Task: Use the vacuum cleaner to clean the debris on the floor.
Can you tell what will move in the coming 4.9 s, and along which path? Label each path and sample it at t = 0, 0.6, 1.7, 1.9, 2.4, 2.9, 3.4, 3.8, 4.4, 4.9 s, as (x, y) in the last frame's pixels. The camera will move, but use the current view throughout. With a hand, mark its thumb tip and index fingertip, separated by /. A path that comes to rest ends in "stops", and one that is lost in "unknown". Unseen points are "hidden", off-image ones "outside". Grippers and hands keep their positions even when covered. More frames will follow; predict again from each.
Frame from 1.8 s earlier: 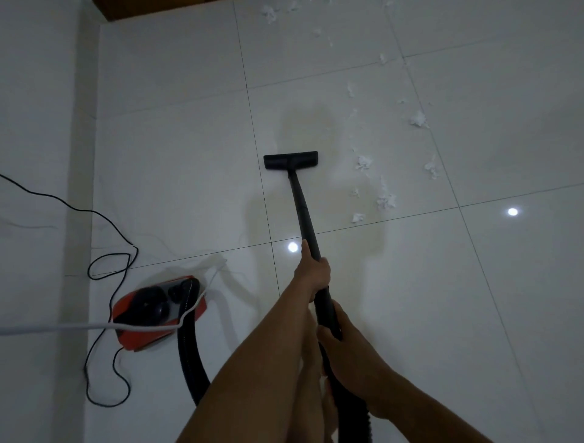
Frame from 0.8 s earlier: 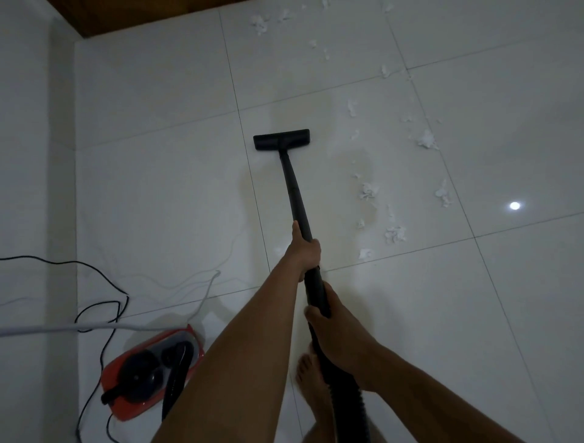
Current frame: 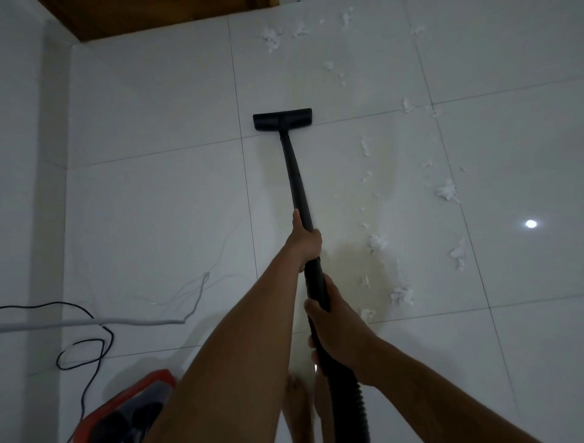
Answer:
black vacuum wand with floor nozzle: (298, 194) (287, 114) (267, 28) (269, 21) (271, 12) (280, 17) outside outside outside outside
red and black vacuum canister: (130, 416) (130, 294) hidden hidden hidden hidden hidden hidden hidden hidden
left hand: (317, 233)/(294, 210) (307, 160)/(285, 142) (285, 77)/(268, 64) (286, 71)/(269, 59) (285, 61)/(270, 48) (295, 67)/(277, 55) (287, 48)/(271, 38) (281, 27)/(265, 18) (284, 19)/(268, 13) (286, 42)/(270, 33)
right hand: (306, 299)/(310, 266) (291, 193)/(291, 180) (261, 91)/(267, 77) (264, 85)/(271, 71) (266, 77)/(272, 64) (275, 78)/(282, 67) (266, 46)/(275, 36) (262, 18)/(266, 11) (266, 13)/(270, 6) (265, 49)/(270, 36)

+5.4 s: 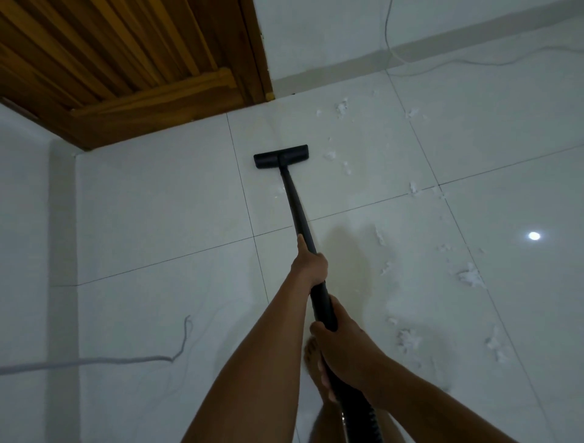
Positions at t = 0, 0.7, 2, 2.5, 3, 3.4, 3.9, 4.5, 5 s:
black vacuum wand with floor nozzle: (300, 219) (353, 371) outside outside outside outside outside outside outside
left hand: (320, 255)/(299, 233) (371, 395)/(341, 358) outside outside outside outside outside outside outside
right hand: (314, 325)/(314, 294) outside outside outside outside outside outside outside outside

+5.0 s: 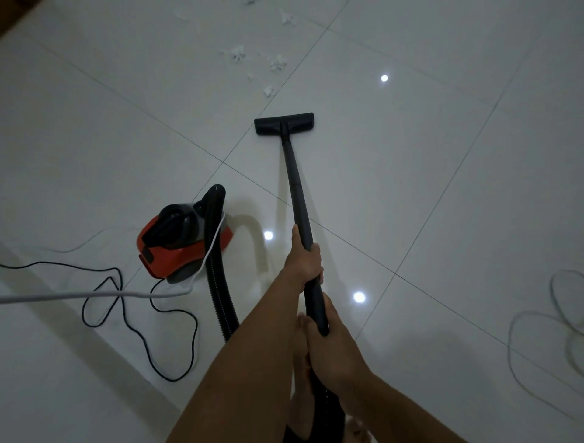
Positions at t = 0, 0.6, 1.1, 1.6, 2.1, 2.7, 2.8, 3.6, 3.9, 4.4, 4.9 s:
black vacuum wand with floor nozzle: (300, 211) (293, 157) (296, 111) (320, 83) (316, 52) (282, 12) (279, 4) outside outside outside outside
red and black vacuum canister: (182, 239) (182, 239) (183, 230) (193, 211) (200, 187) (196, 137) (194, 126) (205, 44) (202, 11) (182, 24) (170, 35)
left hand: (317, 245)/(297, 224) (312, 195)/(292, 178) (316, 153)/(295, 140) (342, 119)/(318, 111) (339, 90)/(314, 85) (307, 49)/(284, 49) (303, 41)/(280, 42) (306, 22)/(281, 27) (299, 17)/(275, 22) (277, 4)/(254, 9) outside
right hand: (307, 313)/(314, 287) (304, 240)/(311, 222) (319, 175)/(318, 166) (360, 142)/(362, 128) (360, 99)/(357, 95) (326, 43)/(322, 38) (321, 33)/(317, 28) outside/(324, 2) outside outside outside

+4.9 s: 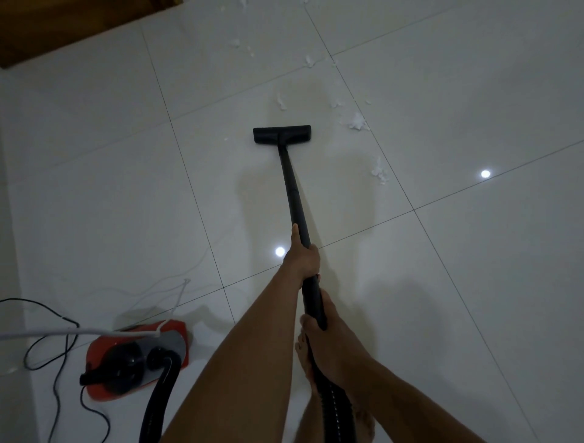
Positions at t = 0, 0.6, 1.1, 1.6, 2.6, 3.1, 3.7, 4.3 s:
black vacuum wand with floor nozzle: (297, 212) (301, 223) (292, 232) (283, 189) (268, 140) (258, 143) (254, 116) (252, 121)
red and black vacuum canister: (136, 359) (137, 378) (128, 379) (129, 338) (125, 291) (137, 364) stops
left hand: (312, 247)/(293, 225) (317, 257)/(296, 234) (310, 264)/(289, 242) (301, 224)/(281, 205) (288, 176)/(270, 160) (280, 181)/(261, 164) (274, 152)/(255, 139) (269, 152)/(253, 142)
right hand: (301, 313)/(309, 281) (312, 329)/(316, 296) (303, 343)/(303, 312) (291, 282)/(299, 255) (275, 215)/(282, 195) (266, 221)/(271, 201) (263, 184)/(267, 168) (259, 191)/(267, 176)

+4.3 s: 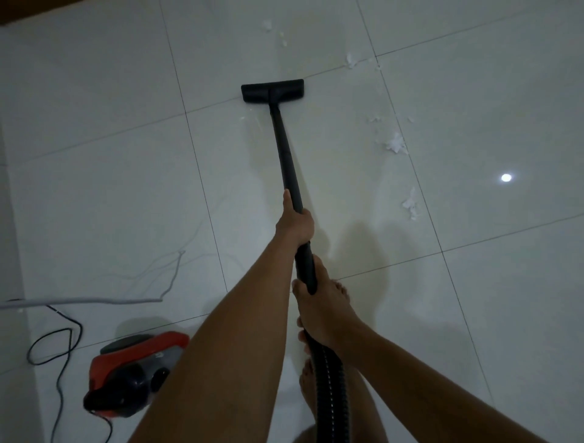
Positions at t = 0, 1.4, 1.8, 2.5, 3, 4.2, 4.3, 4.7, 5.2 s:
black vacuum wand with floor nozzle: (289, 177) (278, 82) (272, 55) (265, 2) outside outside outside outside outside
left hand: (304, 209)/(285, 189) (296, 124)/(278, 108) (289, 98)/(272, 83) (282, 50)/(265, 38) (286, 25)/(269, 13) outside outside outside outside
right hand: (294, 281)/(302, 254) (286, 165)/(297, 149) (276, 134)/(288, 121) (268, 66)/(281, 57) (273, 45)/(282, 38) outside outside outside outside

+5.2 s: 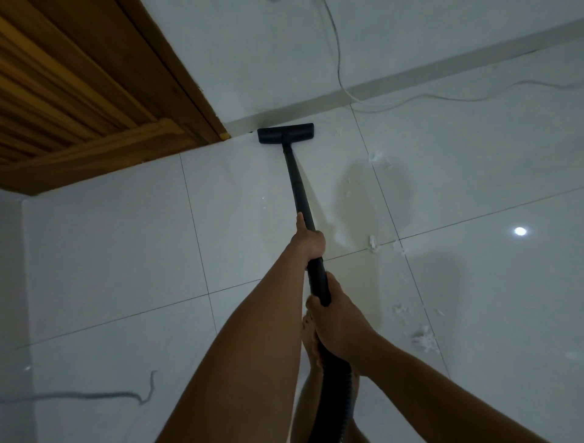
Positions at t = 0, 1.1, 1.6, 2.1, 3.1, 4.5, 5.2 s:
black vacuum wand with floor nozzle: (302, 201) (323, 291) (347, 432) outside outside outside outside
left hand: (317, 236)/(298, 213) (341, 317)/(317, 288) outside/(336, 403) outside outside outside outside
right hand: (310, 294)/(313, 275) (346, 414)/(343, 374) outside outside outside outside outside

